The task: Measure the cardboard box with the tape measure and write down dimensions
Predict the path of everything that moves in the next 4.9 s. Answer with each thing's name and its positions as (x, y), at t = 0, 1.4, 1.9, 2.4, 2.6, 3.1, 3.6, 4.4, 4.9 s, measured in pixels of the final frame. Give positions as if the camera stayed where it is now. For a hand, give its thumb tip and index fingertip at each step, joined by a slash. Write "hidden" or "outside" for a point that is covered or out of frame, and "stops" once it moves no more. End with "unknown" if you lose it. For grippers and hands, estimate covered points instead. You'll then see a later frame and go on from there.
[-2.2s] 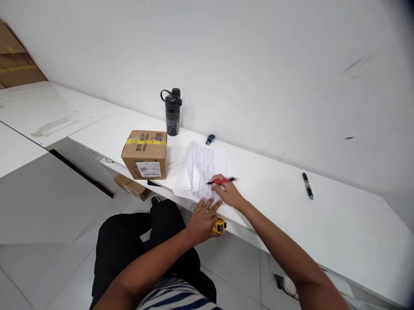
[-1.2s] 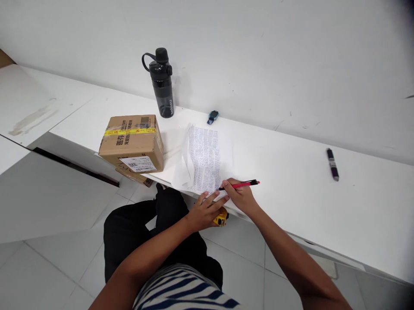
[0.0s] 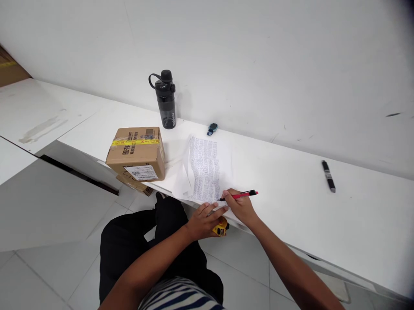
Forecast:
yellow tape measure: (221, 228) (214, 237) (153, 250) (143, 166) (174, 136) (161, 143) (123, 230) (123, 186) (123, 191)
red and black pen: (238, 195) (204, 183) stops
left hand: (223, 235)/(221, 220) (220, 251)/(211, 230) (148, 293)/(151, 230) (80, 183)/(97, 184) (77, 137)/(80, 147) (105, 147)/(109, 157) (115, 115)/(116, 125) (131, 135)/(128, 141) (124, 135)/(124, 142)
right hand: (225, 191)/(224, 200) (224, 184)/(242, 166) (166, 261)/(155, 229) (134, 179)/(154, 146) (167, 143)/(182, 121) (157, 147)/(166, 131) (112, 235)/(129, 207) (109, 191)/(125, 168) (109, 196)/(125, 172)

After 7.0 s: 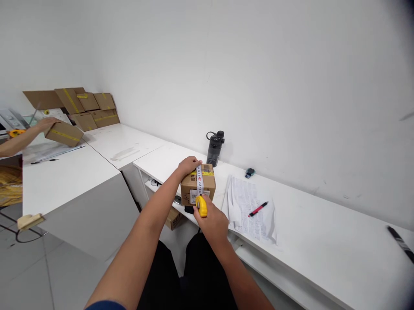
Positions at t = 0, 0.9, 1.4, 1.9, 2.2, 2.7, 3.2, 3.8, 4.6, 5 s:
yellow tape measure: (201, 206) (197, 216) (195, 222) (193, 234) (193, 238) (193, 245) (198, 255) (203, 256) (210, 238) (209, 230)
right hand: (198, 206)/(203, 195) (194, 217)/(198, 206) (192, 224)/(196, 211) (193, 238)/(195, 228) (192, 242)/(195, 230) (192, 248)/(193, 236) (196, 256)/(199, 245) (200, 255)/(204, 243) (205, 238)/(214, 225) (205, 229)/(213, 218)

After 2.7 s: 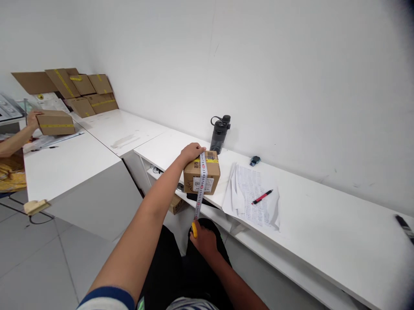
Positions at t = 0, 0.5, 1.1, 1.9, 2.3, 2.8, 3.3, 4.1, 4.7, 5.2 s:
yellow tape measure: (195, 230) (200, 239) (205, 241) (213, 226) (212, 218) (210, 200) (207, 187) (205, 173) (211, 160) (252, 157)
left hand: (206, 148)/(201, 153) (207, 148)/(201, 153) (207, 148)/(202, 153) (206, 148)/(202, 153) (207, 148)/(201, 153) (206, 148)/(201, 153) (205, 149)/(200, 154) (205, 149)/(200, 153) (208, 140)/(202, 145) (193, 145)/(186, 149)
right hand: (194, 232)/(195, 221) (198, 240)/(200, 230) (202, 240)/(206, 229) (208, 225)/(217, 213) (207, 217)/(216, 206) (205, 198)/(214, 187) (203, 187)/(211, 176) (200, 173)/(208, 162) (206, 162)/(216, 149) (250, 164)/(253, 147)

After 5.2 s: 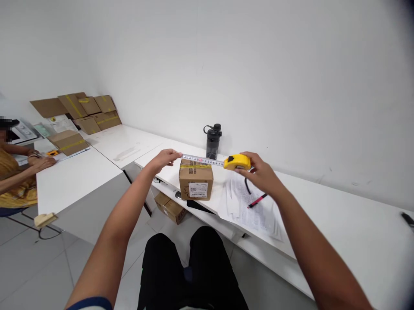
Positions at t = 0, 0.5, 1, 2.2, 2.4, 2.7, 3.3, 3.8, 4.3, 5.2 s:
yellow tape measure: (237, 163) (221, 163) (222, 164) (198, 160) (203, 155) (237, 157) (214, 165) (234, 169) (230, 170) (228, 237)
left hand: (183, 155)/(178, 159) (192, 165)/(184, 167) (189, 163)/(187, 167) (187, 157)/(178, 158) unknown
right hand: (236, 169)/(238, 154) (222, 167)/(219, 153) (223, 169)/(221, 155) (199, 165)/(198, 151) (204, 161)/(207, 147) (234, 161)/(246, 148) (213, 170)/(217, 154) (234, 176)/(234, 159) (229, 175)/(228, 161) (235, 252)/(242, 231)

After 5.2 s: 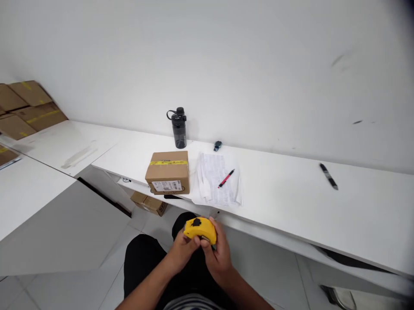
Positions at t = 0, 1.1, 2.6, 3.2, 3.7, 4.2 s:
yellow tape measure: (200, 230) (242, 236) stops
red and black pen: (226, 178) (255, 196) (252, 195) stops
left hand: (198, 238)/(207, 230) (242, 233)/(243, 231) (239, 241)/(241, 233) stops
right hand: (208, 243)/(212, 220) (242, 187)/(234, 198) (236, 192)/(242, 204) stops

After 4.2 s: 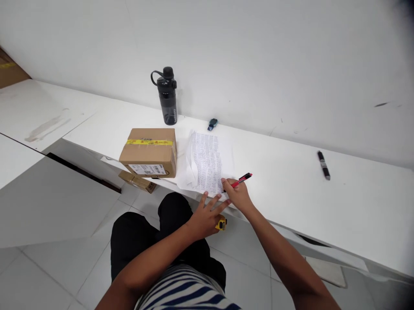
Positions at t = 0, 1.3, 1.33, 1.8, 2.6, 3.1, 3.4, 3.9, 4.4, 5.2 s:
yellow tape measure: (221, 224) (146, 206) (146, 205) (182, 157) (179, 146) (127, 204) (129, 193) (134, 178) (136, 183) (143, 137)
red and black pen: (237, 182) (196, 165) stops
left hand: (219, 227)/(222, 219) (128, 228)/(145, 200) (123, 222)/(142, 200) (105, 162)/(109, 157) (124, 144)/(120, 151) (147, 129)/(148, 133) (148, 133)/(149, 135) (148, 135)/(148, 139) (142, 128)/(145, 133) (131, 177)/(121, 159)
right hand: (222, 179)/(226, 192) (153, 209)/(160, 181) (152, 207)/(159, 180) (179, 167)/(191, 143) (179, 156)/(188, 141) (128, 207)/(124, 191) (123, 194)/(128, 176) (125, 183)/(131, 163) (139, 187)/(130, 168) (134, 147)/(146, 133)

